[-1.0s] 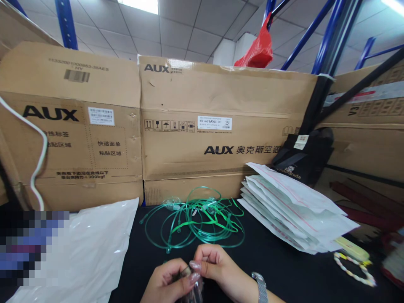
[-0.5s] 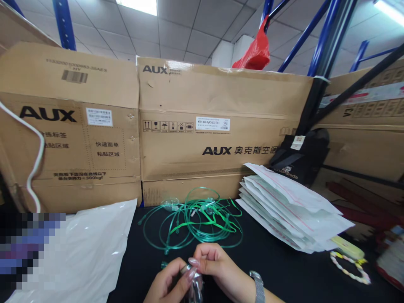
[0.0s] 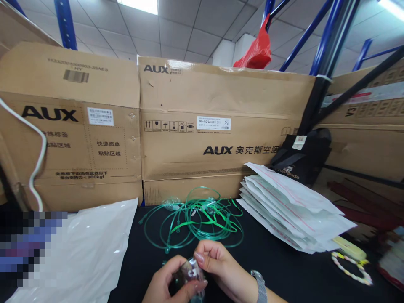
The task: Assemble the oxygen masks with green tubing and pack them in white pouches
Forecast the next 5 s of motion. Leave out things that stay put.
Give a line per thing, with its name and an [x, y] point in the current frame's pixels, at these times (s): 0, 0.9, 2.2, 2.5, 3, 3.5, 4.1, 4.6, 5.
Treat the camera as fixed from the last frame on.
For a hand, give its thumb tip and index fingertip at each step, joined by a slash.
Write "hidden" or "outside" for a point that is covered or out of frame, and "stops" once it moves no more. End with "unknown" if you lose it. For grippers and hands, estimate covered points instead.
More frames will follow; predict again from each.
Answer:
left hand: [201, 278]/[195, 280] [191, 265]/[187, 272] [186, 260]/[188, 275] [185, 261]/[184, 278] [186, 260]/[183, 278] [186, 259]/[184, 277] [187, 259]/[186, 277] [186, 259]/[182, 278] unknown
right hand: [196, 255]/[201, 263] [195, 255]/[196, 264] [194, 270]/[195, 267] [193, 268]/[195, 269] [190, 265]/[195, 267] [190, 268]/[194, 267] [191, 272]/[192, 268] [190, 276]/[192, 270] [194, 273]/[196, 269]

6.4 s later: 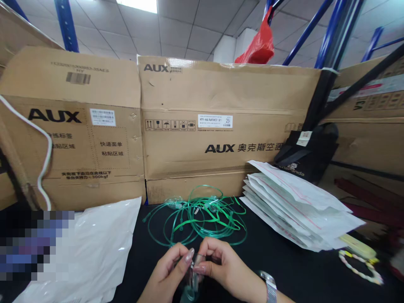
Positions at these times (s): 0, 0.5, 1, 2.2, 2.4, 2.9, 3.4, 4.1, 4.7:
clear oxygen mask with metal nose clip: [191, 279] [192, 284] [191, 279] [190, 283] [189, 275] [190, 276] [186, 271] [188, 264] [189, 269]
left hand: [192, 252]/[191, 269] [196, 255]/[192, 270] [192, 255]/[187, 269] [191, 253]/[185, 268] [186, 246]/[181, 262] [191, 252]/[187, 265] [185, 245]/[182, 255] [182, 242]/[182, 247] [189, 251]/[182, 265]
right hand: [195, 270]/[201, 263] [194, 274]/[203, 264] [193, 267]/[197, 263] [193, 280]/[192, 270] [196, 270]/[192, 265] [196, 268]/[193, 264] [196, 256]/[198, 261] [199, 246]/[197, 254] [197, 248]/[195, 260]

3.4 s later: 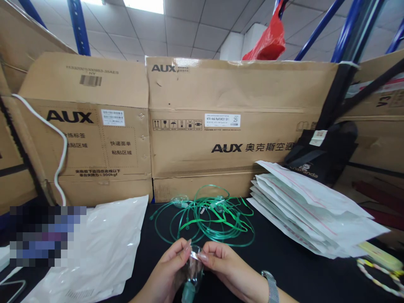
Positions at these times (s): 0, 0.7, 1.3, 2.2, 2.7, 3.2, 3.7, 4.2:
clear oxygen mask with metal nose clip: [193, 270] [195, 264] [196, 269] [200, 276] [202, 268] [203, 274] [203, 279] [203, 279]
left hand: [192, 244]/[189, 255] [189, 241]/[189, 247] [196, 251]/[189, 264] [200, 257]/[194, 271] [190, 243]/[200, 257] [201, 257]/[199, 273] [202, 263]/[200, 277] [201, 264]/[201, 277]
right hand: [204, 256]/[205, 262] [206, 247]/[205, 254] [204, 248]/[203, 260] [203, 252]/[205, 262] [208, 244]/[210, 254] [204, 248]/[204, 258] [201, 251]/[203, 263] [199, 252]/[202, 264]

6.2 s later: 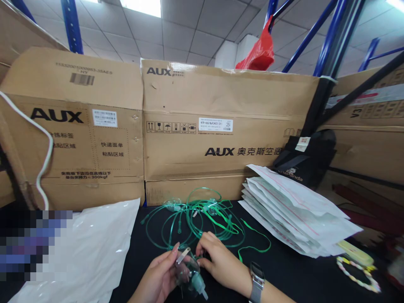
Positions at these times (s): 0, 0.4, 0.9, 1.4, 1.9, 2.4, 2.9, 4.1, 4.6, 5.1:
clear oxygen mask with metal nose clip: [188, 270] [190, 267] [190, 264] [190, 264] [196, 267] [192, 264] [193, 266] [192, 270] [193, 269] [195, 273]
green elastic strap: [244, 238] [245, 236] [234, 280] [236, 282] [236, 282] [255, 254] stops
left hand: [181, 248]/[186, 252] [184, 249]/[190, 250] [183, 252]/[189, 249] [189, 258]/[190, 254] [190, 262]/[190, 259] [189, 264]/[187, 263] [191, 267]/[189, 267] [190, 271]/[190, 273] [189, 269]/[191, 273] [194, 277]/[193, 276]
right hand: [198, 262]/[196, 258] [203, 231]/[209, 232] [206, 233]/[206, 240] [207, 236]/[201, 233] [204, 233]/[204, 241] [200, 256]/[200, 266] [200, 260]/[200, 270] [201, 258]/[200, 268] [195, 256]/[199, 249] [191, 259]/[196, 259]

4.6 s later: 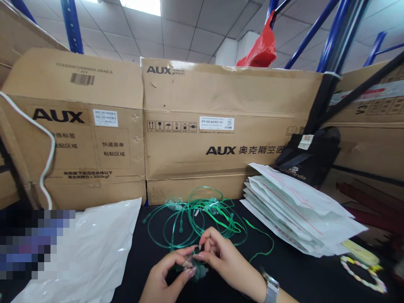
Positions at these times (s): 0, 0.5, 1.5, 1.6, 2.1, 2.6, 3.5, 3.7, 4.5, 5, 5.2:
clear oxygen mask with metal nose clip: [194, 268] [197, 272] [190, 267] [189, 266] [190, 263] [191, 263] [201, 274] [202, 277] [184, 246] stops
green elastic strap: [259, 254] [257, 255] [255, 260] [255, 259] [255, 261] [255, 260] [254, 260] [255, 260] [232, 255] [232, 250] [232, 250]
left hand: [191, 268]/[193, 272] [196, 276]/[195, 275] [186, 262]/[189, 263] [186, 261]/[188, 263] [185, 262]/[187, 262] [188, 266]/[190, 266] [200, 280]/[198, 287] [205, 290]/[198, 295] [185, 249]/[180, 248] [185, 251]/[178, 249] [184, 251]/[176, 249]
right hand: [197, 255]/[201, 248] [193, 258]/[198, 258] [193, 264]/[200, 247] [192, 268]/[198, 247] [195, 259]/[197, 252] [196, 255]/[200, 258] [199, 244]/[205, 258] [209, 232]/[212, 247] [248, 223]/[250, 218] [255, 220]/[258, 221] [252, 226]/[254, 220]

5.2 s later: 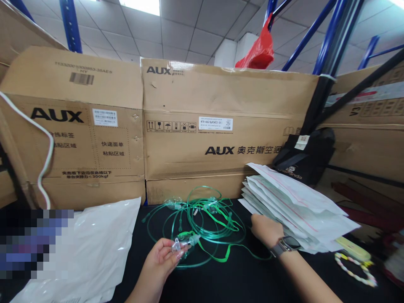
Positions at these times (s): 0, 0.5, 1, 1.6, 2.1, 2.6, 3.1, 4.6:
clear oxygen mask with metal nose clip: [183, 247] [183, 246] [174, 241] [186, 246] [193, 244] [212, 273] [196, 279] [187, 266]
green elastic strap: [230, 248] [219, 254] [211, 265] [209, 272] [211, 266] [228, 284] [220, 288] [199, 256]
left hand: [184, 249]/[175, 248] [183, 250]/[175, 247] [170, 238]/[168, 240] [178, 257]/[180, 254] [182, 259]/[184, 265] [176, 243]/[181, 244] [203, 286]/[191, 267] [189, 254]/[190, 247]
right hand: [250, 225]/[252, 219] [227, 210]/[227, 211] [207, 247]/[200, 249] [200, 249]/[204, 253] [207, 238]/[207, 238] [209, 254]/[214, 257] [199, 248]/[198, 261] [195, 244]/[199, 250]

